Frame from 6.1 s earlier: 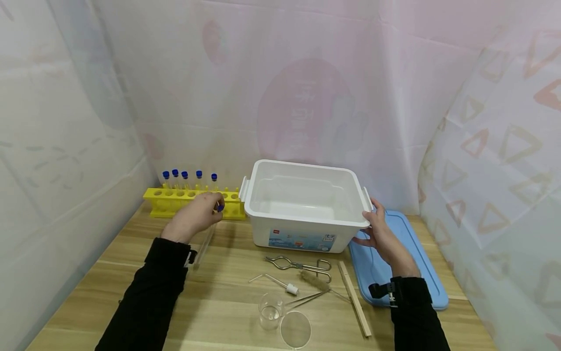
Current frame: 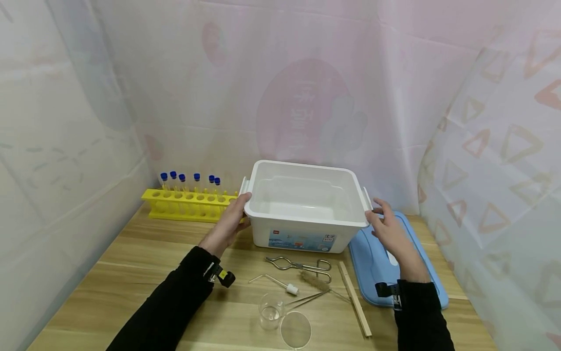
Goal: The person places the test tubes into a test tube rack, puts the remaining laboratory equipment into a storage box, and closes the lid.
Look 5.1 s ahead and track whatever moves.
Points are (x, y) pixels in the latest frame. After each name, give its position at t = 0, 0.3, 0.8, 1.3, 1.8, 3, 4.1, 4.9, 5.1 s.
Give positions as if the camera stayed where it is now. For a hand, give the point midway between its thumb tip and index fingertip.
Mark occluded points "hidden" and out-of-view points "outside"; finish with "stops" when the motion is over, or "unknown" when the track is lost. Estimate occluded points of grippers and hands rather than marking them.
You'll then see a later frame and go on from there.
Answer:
clear round petri dish: (296, 331) (296, 331) (296, 331) (296, 331) (296, 331) (298, 313) (301, 303) (306, 272) (309, 253)
right hand: (362, 203) (362, 200) (327, 217) (285, 249) (262, 283) (294, 310) (287, 300) (299, 265) (304, 250)

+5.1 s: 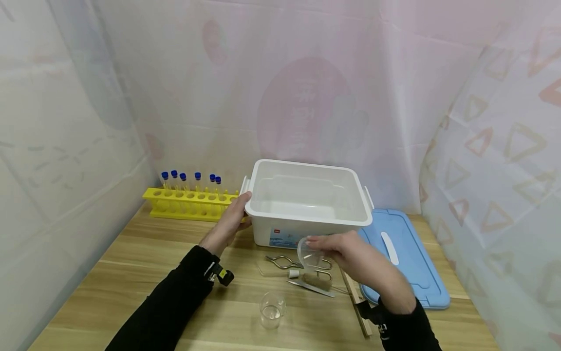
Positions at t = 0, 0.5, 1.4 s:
clear round petri dish: (310, 253) (321, 218) (336, 202)
right hand: (305, 249) (320, 215) (332, 199)

